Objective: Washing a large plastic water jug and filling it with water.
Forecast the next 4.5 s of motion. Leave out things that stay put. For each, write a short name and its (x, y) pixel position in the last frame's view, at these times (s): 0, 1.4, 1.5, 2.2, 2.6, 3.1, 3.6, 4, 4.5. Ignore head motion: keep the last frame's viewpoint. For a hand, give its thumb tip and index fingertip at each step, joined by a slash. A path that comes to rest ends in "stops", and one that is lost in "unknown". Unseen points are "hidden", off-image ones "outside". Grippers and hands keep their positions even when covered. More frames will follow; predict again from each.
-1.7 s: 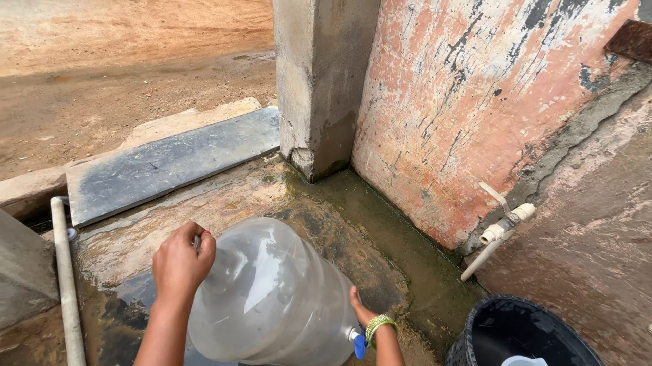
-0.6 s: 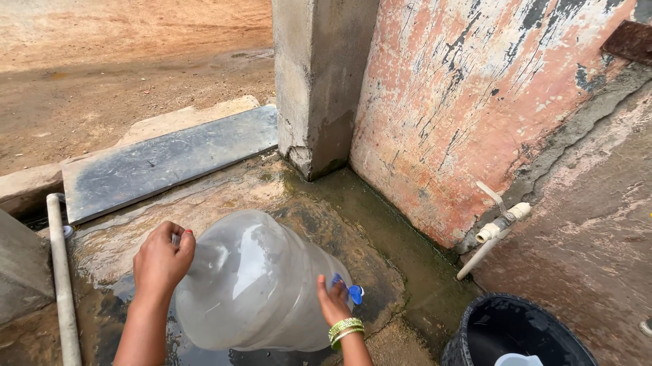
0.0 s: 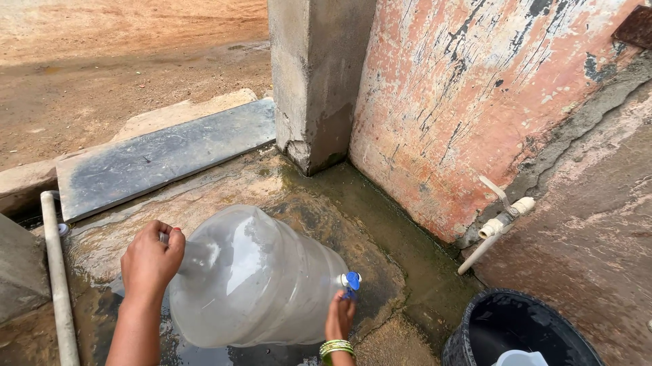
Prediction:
large clear plastic water jug with blue tap: (255, 279) (259, 277) (262, 279) (257, 279) (254, 278) (258, 298) (264, 289) (268, 283) (270, 280)
small blue scrub pad: (346, 295) (342, 295) (357, 301) (344, 291) (336, 302) (358, 325) (305, 260) (302, 257) (308, 266)
left hand: (176, 232)/(168, 236) (183, 234)/(178, 235) (186, 233)/(181, 235) (183, 232)/(177, 234) (177, 233)/(169, 234) (192, 241)/(168, 245) (196, 237)/(181, 236) (208, 233)/(194, 233) (214, 229)/(201, 229)
right hand: (333, 287)/(343, 283) (322, 296)/(335, 284) (322, 293)/(334, 281) (316, 292)/(327, 275) (325, 311)/(338, 297) (375, 307)/(365, 315) (306, 282)/(307, 255) (306, 280)/(313, 254) (352, 280)/(348, 278)

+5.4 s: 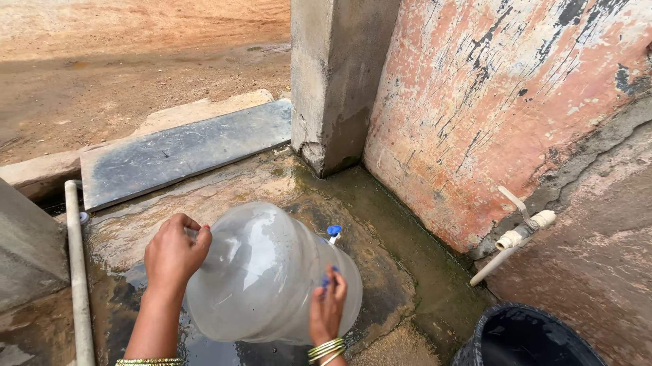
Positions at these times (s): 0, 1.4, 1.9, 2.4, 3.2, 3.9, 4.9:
large clear plastic water jug with blue tap: (270, 277) (280, 295) (298, 289) (288, 294) (288, 292) (281, 288) (278, 289)
small blue scrub pad: (328, 281) (283, 245) (282, 256) (281, 268) (275, 280) (339, 259) (369, 326)
left hand: (205, 231)/(194, 233) (260, 240)/(254, 236) (273, 239)/(263, 238) (260, 242)/(255, 238) (244, 238)/(239, 237) (221, 236)/(216, 236) (205, 234)/(198, 236)
right hand: (322, 288)/(328, 269) (266, 284)/(285, 226) (220, 308)/(232, 271) (256, 324)/(284, 249) (244, 317)/(275, 263) (346, 267)/(348, 252) (394, 309)/(363, 314)

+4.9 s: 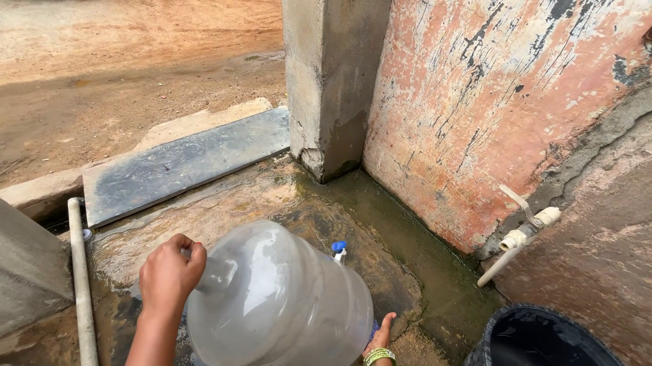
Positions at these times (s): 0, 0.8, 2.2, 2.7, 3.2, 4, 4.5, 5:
large clear plastic water jug with blue tap: (277, 299) (272, 291) (270, 274) (265, 279) (266, 283) (269, 280) (273, 291) (286, 302)
small blue scrub pad: (374, 329) (358, 293) (343, 270) hidden hidden (296, 259) (299, 225) (276, 235)
left hand: (200, 247)/(193, 249) (203, 245)/(185, 245) (210, 240)/(200, 239) (204, 246)/(196, 247) (220, 251)/(199, 242) (225, 243)/(203, 237) (242, 242)/(230, 240) (260, 256)/(253, 249)
right hand: (398, 312)/(367, 318) (346, 292)/(355, 277) (333, 289)/(334, 262) unknown

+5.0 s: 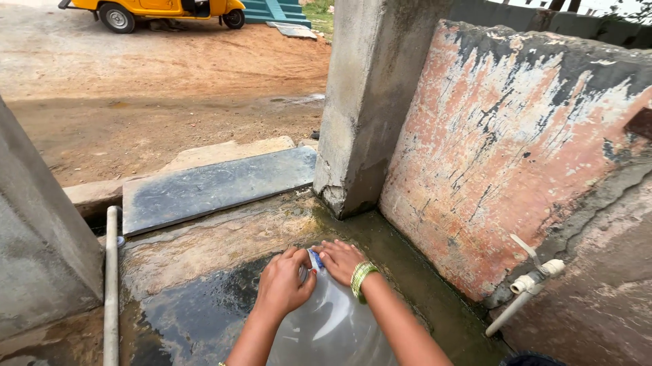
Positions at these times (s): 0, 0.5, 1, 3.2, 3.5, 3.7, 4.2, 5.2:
large clear plastic water jug with blue tap: (328, 315) (335, 319) (311, 309) (380, 320) (381, 319) (380, 315) (371, 312) (370, 310)
small blue scrub pad: (316, 259) (407, 340) hidden hidden hidden hidden hidden hidden
white plastic mug with spout: hidden outside outside hidden hidden (535, 323) (470, 289) (470, 267)
left hand: (309, 272)/(304, 265) (301, 271)/(290, 265) (274, 266)/(259, 265) (398, 270)/(378, 251) (405, 271)/(385, 253) (408, 268)/(389, 249) (410, 266)/(391, 245) (410, 265)/(388, 242)
right hand: (320, 258)/(314, 246) (415, 345)/(401, 333) outside unknown

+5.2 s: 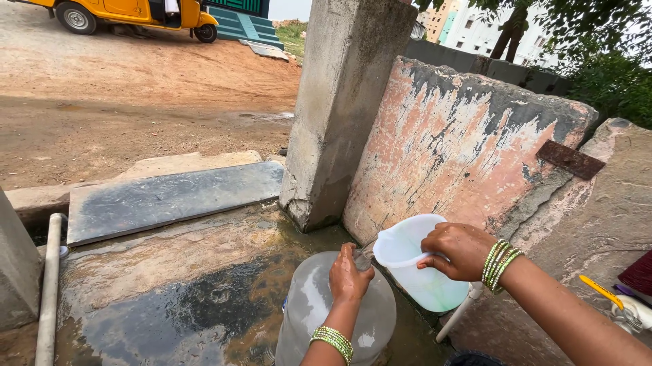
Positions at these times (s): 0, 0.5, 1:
white plastic mug with spout: (423, 263) (424, 260) (439, 301)
right hand: (421, 267)/(430, 256) (415, 270)/(429, 258) (454, 308)/(461, 302)

